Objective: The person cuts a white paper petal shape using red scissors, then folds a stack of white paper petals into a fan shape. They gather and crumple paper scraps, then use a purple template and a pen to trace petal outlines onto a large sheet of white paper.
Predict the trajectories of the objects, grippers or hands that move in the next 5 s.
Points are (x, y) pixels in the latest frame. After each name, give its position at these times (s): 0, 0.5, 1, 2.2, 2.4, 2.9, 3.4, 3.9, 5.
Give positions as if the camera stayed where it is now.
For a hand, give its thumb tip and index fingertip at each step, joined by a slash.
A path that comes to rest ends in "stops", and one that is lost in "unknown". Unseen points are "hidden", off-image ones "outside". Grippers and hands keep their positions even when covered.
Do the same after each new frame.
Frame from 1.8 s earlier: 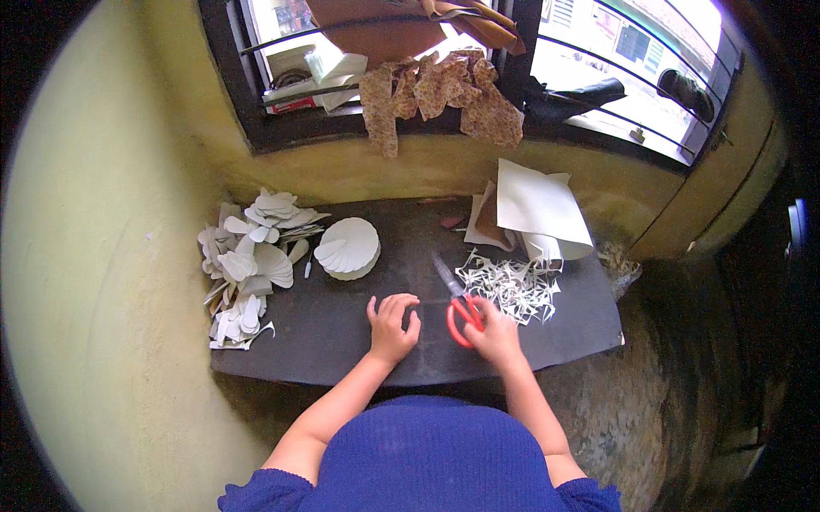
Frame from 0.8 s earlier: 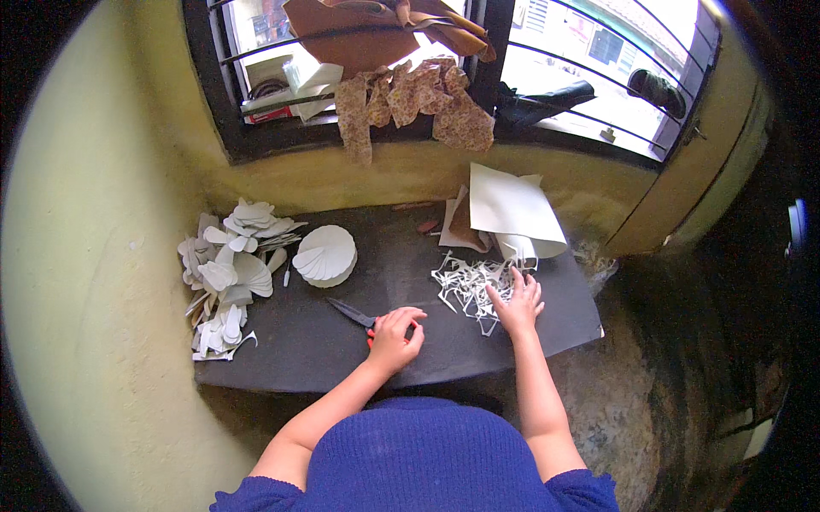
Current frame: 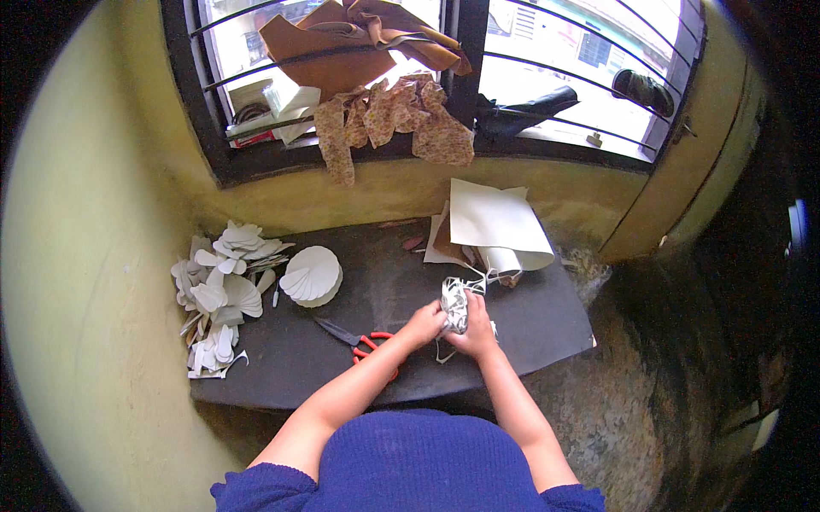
bunch of white paper scraps: (456, 305) (456, 316) (454, 324) (438, 339) (420, 327) (455, 336) (441, 329) (417, 338) (448, 344)
left hand: (445, 314)/(453, 304) (448, 325)/(449, 321) (458, 338)/(451, 307) (435, 331)/(445, 321) (425, 318)/(421, 291) (474, 371)/(458, 310) (446, 345)/(437, 306) (441, 334)/(440, 315) (447, 339)/(445, 307)
right hand: (444, 331)/(465, 289) (451, 323)/(460, 301) (450, 324)/(457, 324) (449, 308)/(444, 291) (428, 315)/(426, 297) (463, 300)/(444, 317) (470, 307)/(432, 320) (429, 323)/(420, 307) (452, 323)/(435, 313)

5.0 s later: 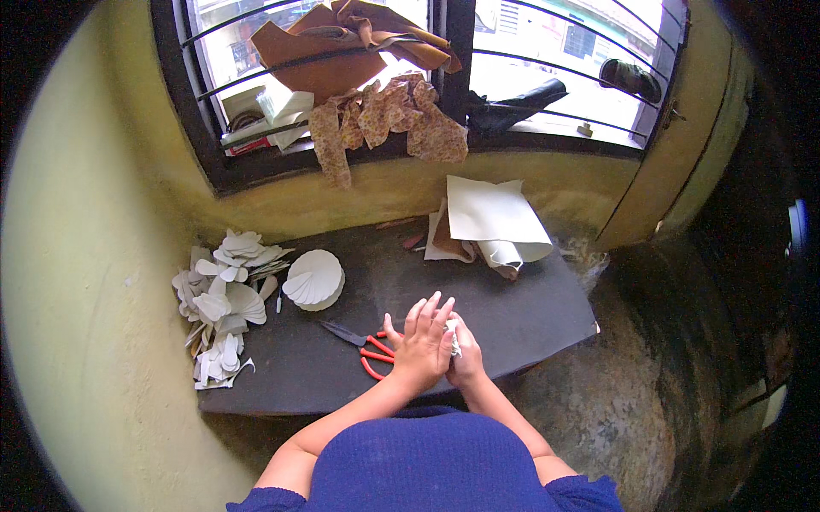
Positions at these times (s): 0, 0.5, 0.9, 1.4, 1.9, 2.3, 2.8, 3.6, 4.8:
bunch of white paper scraps: (452, 338) (459, 337) (440, 321) (440, 325) (443, 324) (436, 322) (444, 334) hidden (494, 336)
left hand: (451, 333)/(446, 302) (452, 331)/(445, 308) (423, 309)/(449, 311) (427, 313)/(447, 316) (431, 320)/(447, 319) (437, 321)/(443, 316) (450, 336)/(457, 325) (410, 314)/(449, 320) (471, 313)/(500, 334)
right hand: (454, 318)/(437, 309) (466, 312)/(450, 325) (448, 310)/(459, 289) (479, 288)/(484, 275) (454, 325)/(455, 317) (448, 338)/(443, 318) (447, 316)/(441, 307) (410, 335)/(416, 336) (498, 347)/(514, 319)

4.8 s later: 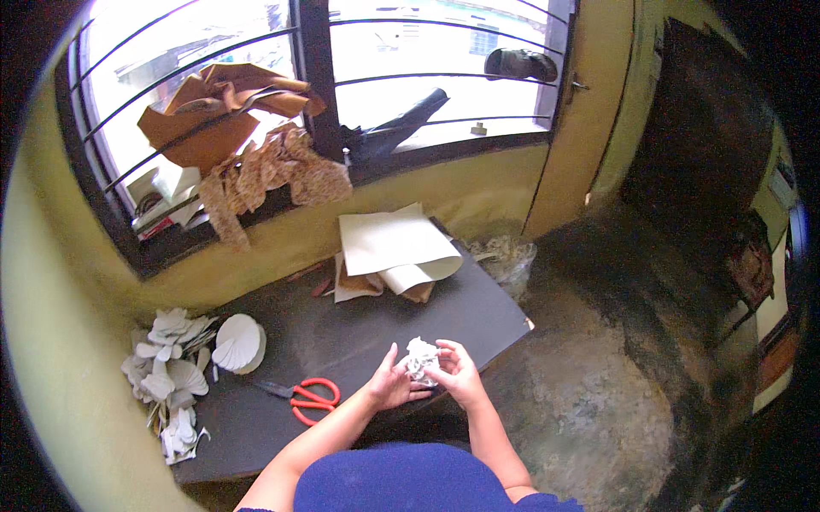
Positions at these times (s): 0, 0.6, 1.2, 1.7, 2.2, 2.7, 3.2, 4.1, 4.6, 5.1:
long white sheet: (397, 246) (397, 246) (397, 246) (391, 246) (405, 234) (441, 235) (358, 340) (323, 369) (330, 379) (334, 375)
left hand: (392, 345)/(429, 356) (397, 334)/(433, 345) (390, 355)/(399, 359) (378, 359)/(383, 364) (379, 359)/(383, 365) (378, 358)/(382, 359) (295, 386)/(292, 373) (273, 415)/(278, 408) (259, 420)/(266, 414) (253, 419)/(260, 414)
right hand: (425, 371)/(437, 340) (464, 266)/(485, 243) (401, 290)/(397, 273) (386, 300)/(380, 282) (402, 280)/(396, 258) (461, 294)/(484, 261) (428, 379)/(434, 335) (404, 340)/(396, 340) (432, 327)/(423, 339) (452, 316)/(444, 324)

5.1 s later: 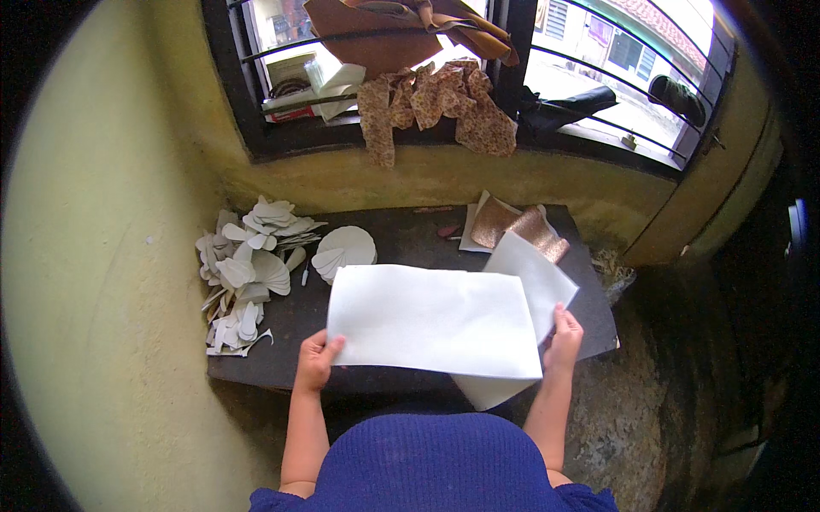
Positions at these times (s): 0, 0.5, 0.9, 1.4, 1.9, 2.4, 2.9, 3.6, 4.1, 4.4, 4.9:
long white sheet: (446, 320) (437, 328) (433, 339) (433, 340) (434, 334) (446, 343) (433, 338) (427, 340) (442, 338) (457, 331) (442, 337)
left hand: (336, 337)/(344, 335) (259, 343)/(265, 342) (270, 349)/(249, 338) (392, 398)/(375, 346) (388, 373)/(378, 344) (363, 294)/(339, 295) (339, 317)/(321, 306) (363, 344)/(353, 317) stops
right hand: (565, 306)/(554, 309) (618, 322)/(611, 320) (617, 323)/(645, 322) (438, 386)/(449, 337) (469, 374)/(456, 344) (523, 312)/(534, 303) (493, 293)/(507, 297) (571, 315)/(562, 322) (569, 345)/(550, 326) (561, 338)/(565, 326) (551, 332)/(570, 310)

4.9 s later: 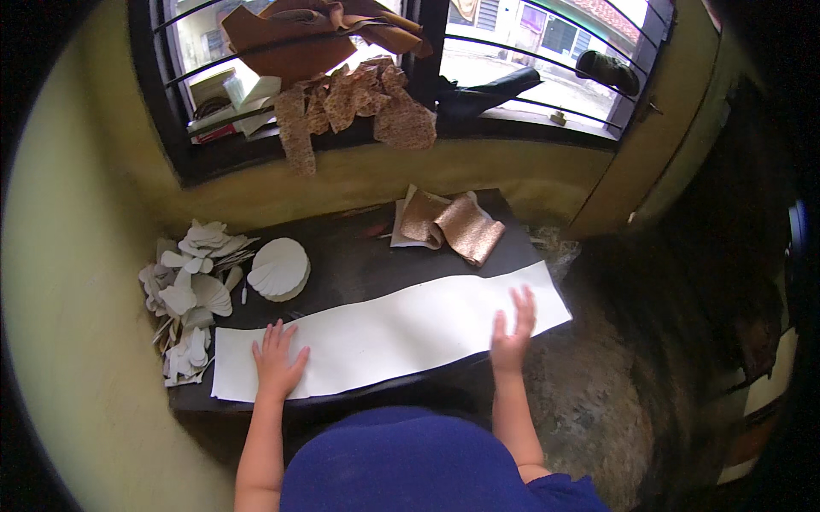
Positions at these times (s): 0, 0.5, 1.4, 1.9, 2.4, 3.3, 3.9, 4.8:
red-handled scissors: hidden hidden (298, 320) (326, 291) (374, 229) (351, 243) (345, 245) (343, 242)
long white sheet: (397, 333) (397, 333) (364, 348) stops
left hand: (308, 352)/(293, 326) (311, 351)/(290, 322) (300, 356)/(297, 347) (298, 353)/(293, 337) (303, 352)/(294, 329) (301, 349)/(291, 336) (293, 341)/(289, 339) (294, 346)/(289, 340)
right hand: (499, 316)/(516, 291) (406, 321)/(416, 293) (304, 326)/(306, 310) (310, 274)/(319, 263) (416, 209)/(419, 215) (385, 253)/(389, 250) (367, 258)/(375, 251) (356, 284)/(359, 280)

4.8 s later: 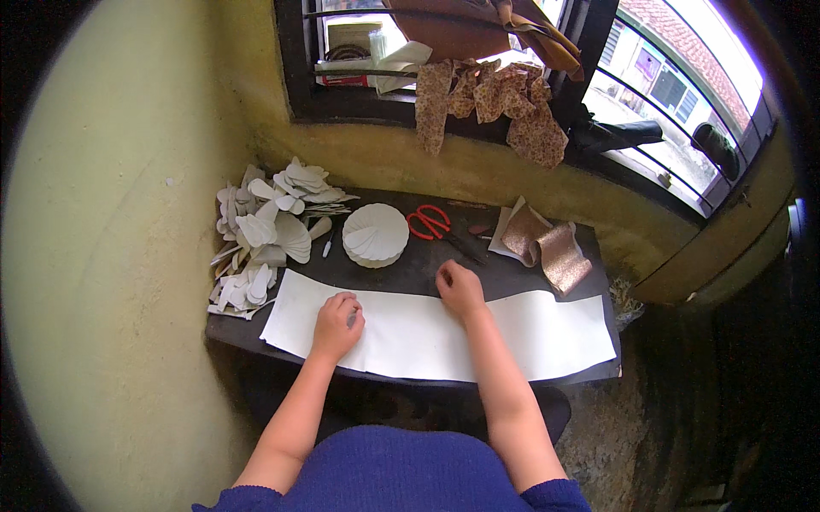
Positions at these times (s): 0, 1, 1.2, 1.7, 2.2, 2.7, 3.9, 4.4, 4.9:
long white sheet: (436, 337) (436, 337) (436, 337) (436, 337) (463, 339) (463, 336) (489, 341) stops
left hand: (359, 316)/(356, 309) (407, 334)/(401, 310) (407, 334)/(402, 310) (405, 330)/(402, 308) (400, 325)/(398, 302) (391, 311)/(398, 306) (459, 327)/(460, 303) (454, 282)/(460, 276) (452, 281)/(457, 277)
right hand: (439, 275)/(443, 273) (433, 332)/(437, 312) (433, 333)/(438, 312) (447, 324)/(448, 310) (576, 354)/(574, 350) (544, 354)/(555, 336) (488, 313)/(497, 291) (480, 248)/(473, 236) (451, 236)/(445, 223)

